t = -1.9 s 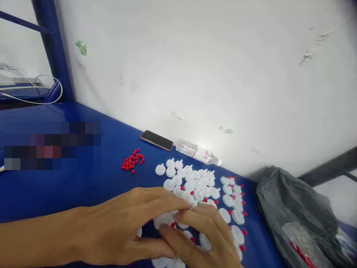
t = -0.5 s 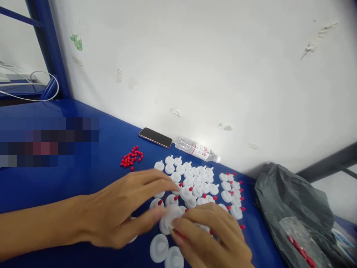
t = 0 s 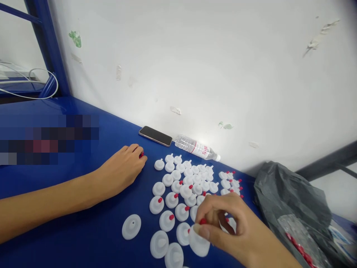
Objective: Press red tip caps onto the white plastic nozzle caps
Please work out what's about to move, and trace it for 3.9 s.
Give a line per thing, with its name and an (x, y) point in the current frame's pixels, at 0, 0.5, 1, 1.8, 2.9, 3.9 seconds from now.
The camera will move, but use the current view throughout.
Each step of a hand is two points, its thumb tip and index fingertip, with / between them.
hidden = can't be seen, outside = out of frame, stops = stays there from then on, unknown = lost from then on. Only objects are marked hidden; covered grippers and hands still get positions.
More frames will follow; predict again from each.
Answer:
white plastic nozzle cap: (199, 240) (199, 255) (199, 256) stops
white plastic nozzle cap: hidden hidden (200, 263) (187, 196) (174, 205) (223, 229)
red tip cap: (203, 222) (205, 253) stops
red tip cap: hidden hidden hidden (176, 196) (171, 222) (231, 215)
left hand: (136, 162)/(142, 163) (134, 161)/(142, 166) (132, 163)/(144, 167) (165, 195)/(178, 196) (173, 234)/(188, 183) (148, 155)/(150, 158)
right hand: (193, 228)/(198, 230) outside/(199, 262) outside (183, 197)/(183, 197) (181, 215)/(174, 213) (216, 218)/(223, 223)

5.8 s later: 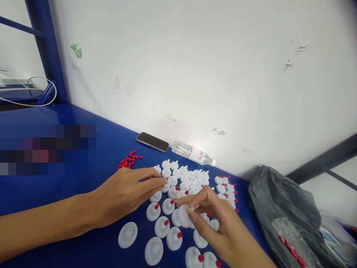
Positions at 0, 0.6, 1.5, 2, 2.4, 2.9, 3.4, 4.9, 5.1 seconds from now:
white plastic nozzle cap: (186, 216) (176, 213) (169, 210) (164, 226) (168, 226) (194, 227) (191, 241) hidden hidden
white plastic nozzle cap: (154, 251) (154, 251) (154, 251) (154, 251) (154, 251) (154, 251) (154, 251) (178, 211) (176, 210)
red tip cap: hidden (173, 204) (165, 231) (161, 242) (164, 242) (198, 216) (192, 232) hidden hidden
left hand: (156, 186)/(167, 185) (154, 206)/(173, 210) (166, 240)/(176, 192) (157, 265)/(174, 231) outside/(176, 228) (146, 163)/(148, 165) (137, 164)/(139, 165) (166, 215)/(175, 219) (170, 216)/(178, 209)
right hand: (188, 212)/(189, 214) (167, 221)/(175, 217) (178, 226)/(170, 228) (167, 234)/(160, 236) (170, 232)/(164, 239) (189, 218)/(197, 224) (189, 238)/(189, 242) (175, 211)/(173, 204) (175, 210)/(172, 206)

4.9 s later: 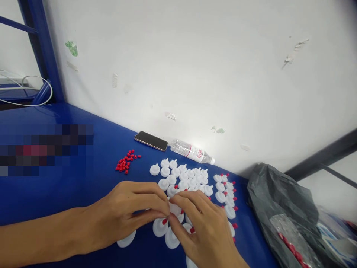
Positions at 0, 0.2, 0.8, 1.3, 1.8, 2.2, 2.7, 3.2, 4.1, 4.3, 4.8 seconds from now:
white plastic nozzle cap: (175, 210) (172, 209) (159, 217) (167, 218) (151, 265) (150, 258) stops
white plastic nozzle cap: (126, 238) (126, 238) (126, 238) (126, 238) (126, 238) (126, 238) (127, 232) (127, 226) (128, 231) (143, 228) (177, 201)
red tip cap: hidden (166, 211) (160, 234) (169, 233) (149, 266) (156, 254) stops
left hand: (163, 214)/(172, 218) (167, 215)/(175, 208) (167, 259)/(183, 228) (157, 184)/(167, 179) (124, 165)/(135, 166) (122, 174)/(141, 169) (126, 178)/(145, 172) (122, 181)/(152, 164) (148, 168)/(150, 170) (155, 173)/(155, 172) (160, 173)/(153, 177)
right hand: (172, 210)/(170, 203) (172, 209)/(169, 205) (169, 216)/(159, 222) (175, 222)/(168, 226) (143, 258)/(146, 262) (128, 262)/(129, 257) (122, 264)/(118, 264) outside/(116, 235) outside/(119, 235) (130, 251)/(133, 233) (177, 203)/(170, 198)

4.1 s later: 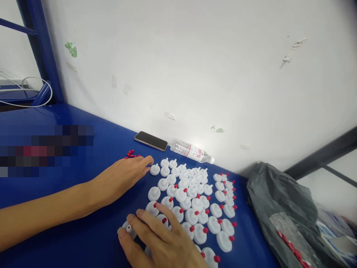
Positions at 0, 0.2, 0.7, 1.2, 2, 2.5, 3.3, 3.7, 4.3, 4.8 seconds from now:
white plastic nozzle cap: (128, 229) (142, 227) (176, 200) (175, 198) (168, 200) (170, 202) (159, 212) (153, 183) (134, 207) (133, 208)
red tip cap: hidden hidden hidden hidden (164, 195) (160, 203) (157, 222) hidden hidden hidden
left hand: (148, 168)/(149, 170) (154, 173)/(154, 172) (159, 172)/(152, 177) (161, 174)/(160, 172) (166, 198)/(166, 199) (168, 210)/(163, 206) (157, 241)/(179, 224) (163, 180)/(163, 188) (147, 199)/(146, 207) (155, 190)/(157, 195)
right hand: outside/(120, 234) (130, 249)/(133, 231) (176, 202)/(169, 197) (177, 202)/(167, 197) (179, 210)/(163, 207) (180, 210)/(170, 215) (171, 221)/(166, 231) (179, 203)/(171, 203) (177, 202)/(169, 197) (175, 205)/(168, 202)

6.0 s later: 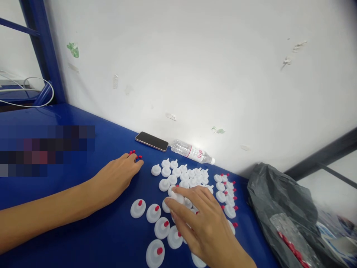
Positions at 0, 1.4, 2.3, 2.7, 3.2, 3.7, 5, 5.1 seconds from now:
white plastic nozzle cap: (176, 198) (173, 201) (174, 204) (173, 206) (172, 208) (167, 216) (148, 183) (148, 185)
red tip cap: hidden hidden hidden hidden (165, 221) (162, 234) hidden hidden
left hand: (125, 168)/(137, 170) (160, 182)/(168, 191) (163, 197)/(172, 204) (163, 205)/(172, 211) (167, 235)/(180, 187) (158, 244)/(164, 235) (156, 171)/(150, 187) (157, 174)/(150, 188)
right hand: (179, 208)/(167, 203) (177, 211)/(164, 205) (177, 214)/(162, 207) (178, 214)/(161, 211) (182, 219)/(175, 234) (171, 226)/(166, 240) (178, 200)/(169, 192) (178, 200)/(169, 192)

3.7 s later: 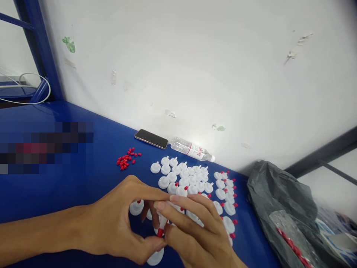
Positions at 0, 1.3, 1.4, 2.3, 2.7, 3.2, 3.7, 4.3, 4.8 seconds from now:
white plastic nozzle cap: (165, 214) (147, 181) (146, 183) (144, 186) stops
white plastic nozzle cap: (156, 167) (156, 167) (156, 167) (156, 167) (151, 171) (171, 195) (175, 193) (173, 194) (171, 195)
red tip cap: (161, 232) hidden hidden hidden (147, 181) stops
left hand: (156, 243)/(163, 234) (155, 169)/(149, 185) (156, 172)/(149, 186) (151, 180)/(165, 171) (152, 165)/(156, 167) (167, 188)/(167, 190) (134, 154)/(132, 156) (140, 163)/(136, 166) (142, 165)/(137, 171)
right hand: (169, 225)/(164, 238) (177, 198)/(168, 189) (177, 198)/(168, 189) (176, 199)/(168, 190) (177, 198)/(169, 189) (174, 202)/(171, 186) (178, 197)/(175, 185) (175, 199)/(173, 186) (174, 200)/(171, 187)

